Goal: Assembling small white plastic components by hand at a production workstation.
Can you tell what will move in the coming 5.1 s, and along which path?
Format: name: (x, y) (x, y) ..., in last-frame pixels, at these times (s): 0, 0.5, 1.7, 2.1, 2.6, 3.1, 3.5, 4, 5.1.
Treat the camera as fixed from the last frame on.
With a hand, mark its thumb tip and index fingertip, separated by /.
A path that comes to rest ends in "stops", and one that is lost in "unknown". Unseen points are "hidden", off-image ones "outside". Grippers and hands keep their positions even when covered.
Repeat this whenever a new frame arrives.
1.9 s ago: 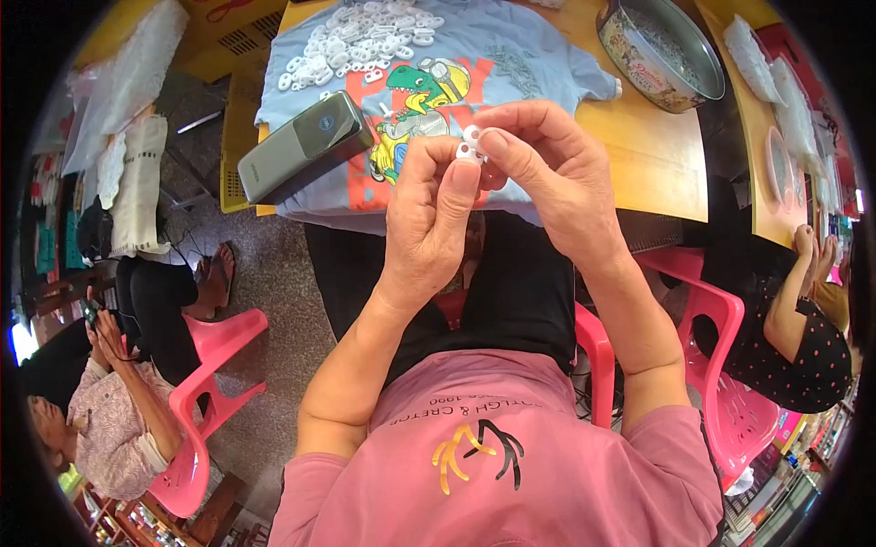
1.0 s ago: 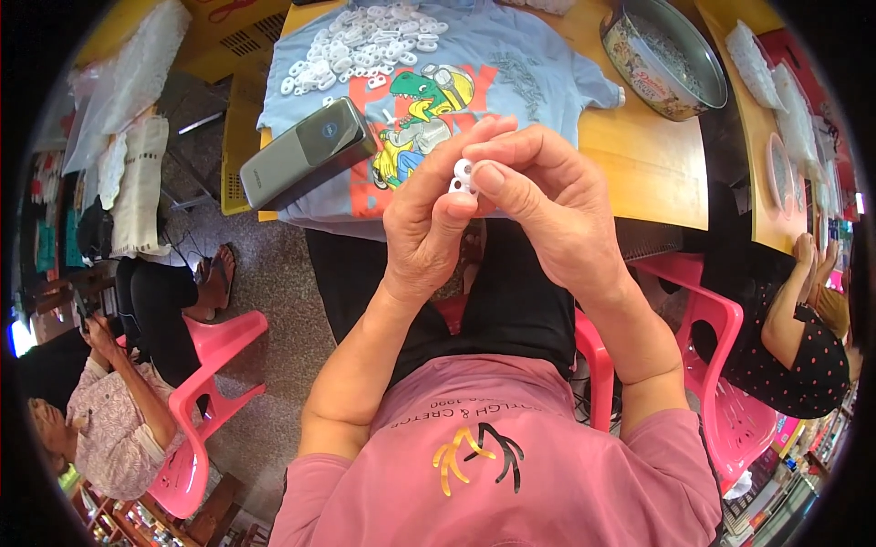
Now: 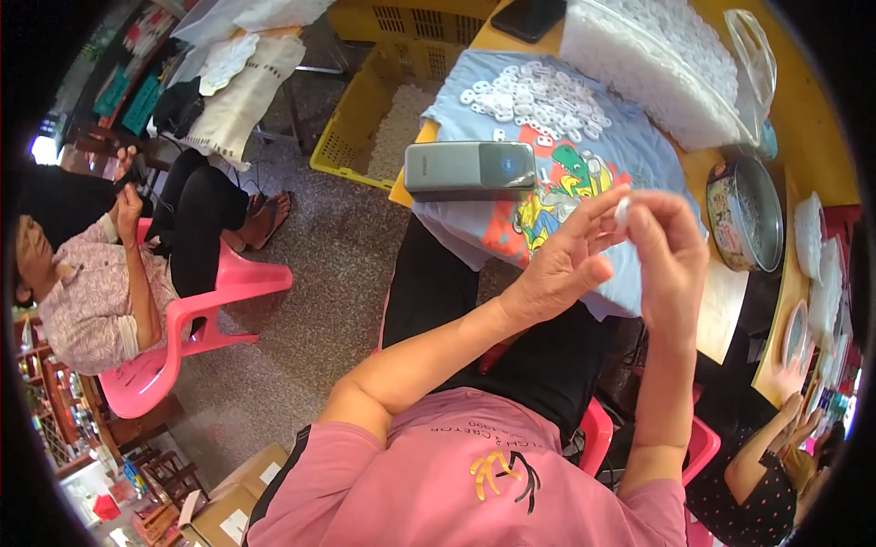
small white plastic insert: hidden hidden (583, 152) (618, 223) (627, 238) (618, 247) (613, 247) stops
left hand: (614, 272)/(628, 198) (606, 227)/(619, 208) (598, 225)/(611, 219) (610, 227)/(610, 213) (615, 247)/(623, 228) (615, 258)/(618, 249) (608, 252)/(610, 245) (600, 254)/(604, 249) (600, 257)/(606, 250)
right hand: (637, 212)/(631, 198) outside (594, 161)/(589, 150) (635, 228)/(623, 218) (639, 243)/(629, 230) (629, 256)/(629, 244) (645, 250)/(645, 240) (671, 226)/(677, 222) (650, 249)/(655, 245)

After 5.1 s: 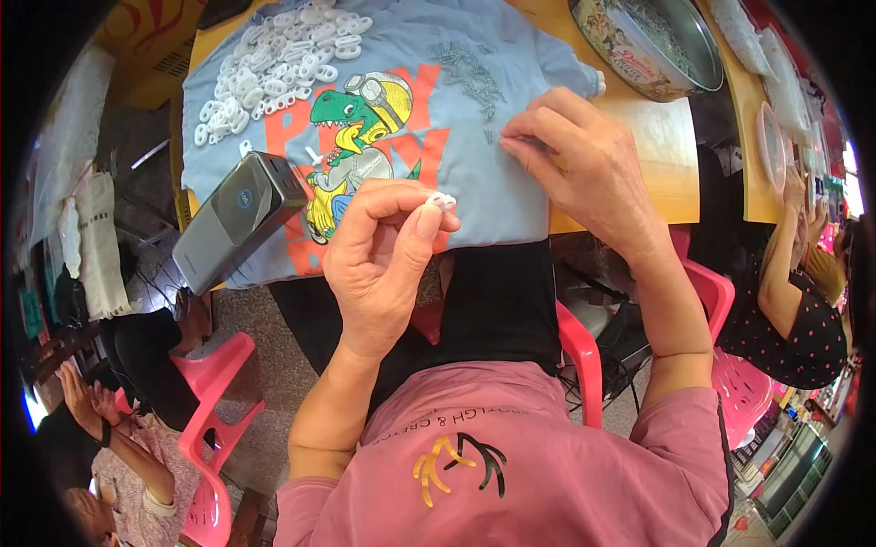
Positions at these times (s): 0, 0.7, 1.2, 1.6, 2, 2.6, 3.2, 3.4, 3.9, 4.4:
small white plastic insert: (442, 201) (442, 198) (443, 197) (445, 195) (444, 194) (440, 188) (433, 183) (435, 180) (439, 169) (445, 178)
tiny metal spring: hidden hidden hidden hidden hidden hidden hidden (496, 132) (458, 160) (459, 172)
left hand: (433, 215)/(434, 202) (433, 212)/(434, 199) (434, 210)/(436, 200) (437, 208)/(436, 198) (435, 205)/(437, 195) (430, 202)/(431, 189) (424, 194)/(429, 183) (423, 190)/(428, 180) (430, 183)/(434, 172) (435, 190)/(436, 179)
right hand: (521, 142)/(525, 134) (516, 152)/(511, 138) (524, 141)/(502, 127) (521, 160)/(510, 147) (499, 156)/(504, 142) (498, 142)/(508, 130) (504, 141)/(513, 129) (504, 139)/(508, 128) (481, 150)/(457, 138) (484, 161)/(452, 154)

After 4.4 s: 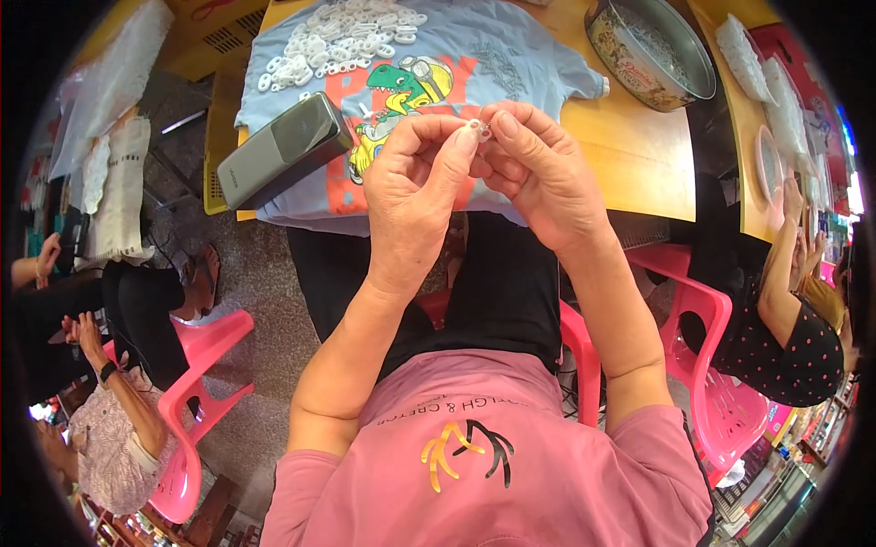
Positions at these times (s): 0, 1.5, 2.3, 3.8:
left hand: (469, 136)/(470, 130) (468, 137)/(466, 134) (462, 136)/(461, 134) (487, 142)/(485, 138)
right hand: (509, 120)/(485, 115) (503, 124)/(489, 121) (499, 134)/(484, 124) (511, 139)/(519, 137)

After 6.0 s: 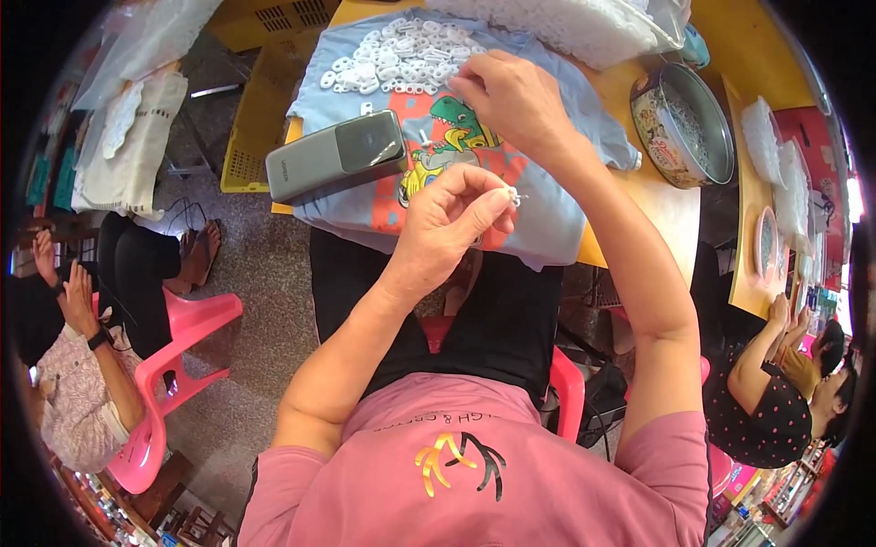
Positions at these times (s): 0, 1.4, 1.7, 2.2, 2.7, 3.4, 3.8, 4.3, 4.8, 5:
white plastic two-hole housing: hidden (537, 170) (526, 175) (532, 174) (527, 176) (524, 175) (532, 181) (528, 192) stops
left hand: (501, 197)/(504, 195) (495, 179)/(499, 177) (501, 180)/(502, 179) (504, 180)/(504, 180) (507, 182)/(504, 181) (510, 185)/(509, 183) (519, 188)/(520, 183) (522, 202)/(541, 155) (521, 214)/(547, 170) (524, 213)/(551, 174)
right hand: (462, 85)/(473, 76) (551, 177)/(534, 161) (543, 181)/(527, 162) (546, 183)/(533, 164) (536, 185)/(531, 165) (530, 186)/(529, 169) (542, 188)/(534, 172) (552, 201)/(533, 184) (550, 206)/(532, 193) (553, 209)/(535, 196)

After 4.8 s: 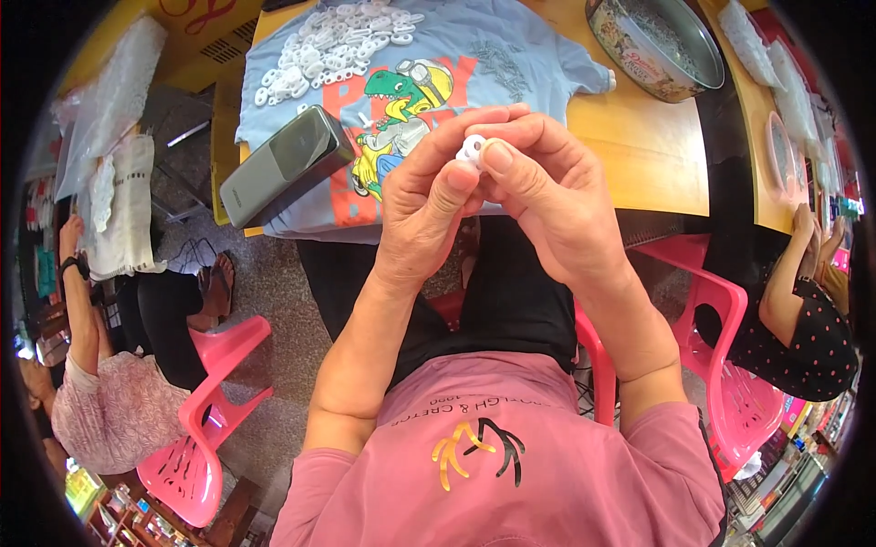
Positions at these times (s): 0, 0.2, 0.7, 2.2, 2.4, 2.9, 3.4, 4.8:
small white plastic insert: (465, 157) (471, 156) (467, 113) hidden hidden hidden hidden hidden
white plastic two-hole housing: (474, 146) (477, 146) (469, 107) hidden hidden hidden hidden hidden
small white plastic insert: hidden hidden hidden hidden hidden (439, 68) (468, 119) (458, 146)
left hand: (463, 168)/(493, 111) (466, 166)/(498, 114) (398, 126)/(437, 72) (420, 121)/(445, 96) (421, 118)/(444, 97) (406, 112)/(425, 92) (460, 131)/(459, 119) (448, 154)/(446, 138)
right hand: (500, 150)/(478, 141) (504, 153)/(482, 143) (499, 100)/(471, 90) (366, 70)/(363, 65) (355, 66)/(356, 56) (445, 54)/(450, 69) (480, 126)/(479, 127) (545, 123)/(539, 108)

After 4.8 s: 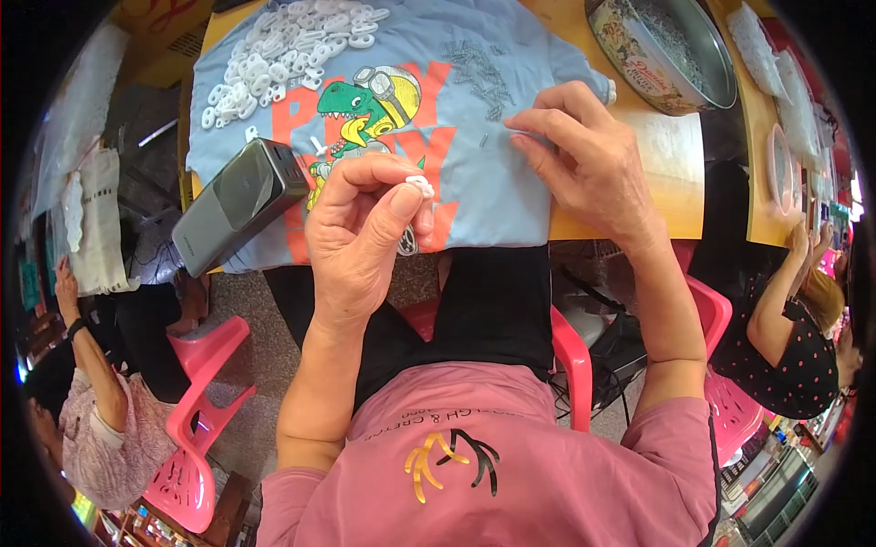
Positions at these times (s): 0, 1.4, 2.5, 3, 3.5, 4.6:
small white plastic insert: (420, 186) (416, 182) (418, 158) (421, 159) (422, 162) (424, 153)
tiny metal spring: (485, 141) (476, 138) (439, 141) (436, 162) (435, 161) (444, 152)
left hand: (408, 196)/(406, 176) (402, 189)/(404, 168) (405, 168)/(410, 151) (412, 168)/(413, 153) (415, 169)/(413, 154) (417, 161)/(422, 149)
right hand: (527, 141)/(521, 124) (508, 143)/(499, 131) (462, 156)/(445, 130) (454, 166)/(443, 121) (448, 169)/(442, 123) (468, 167)/(463, 136)

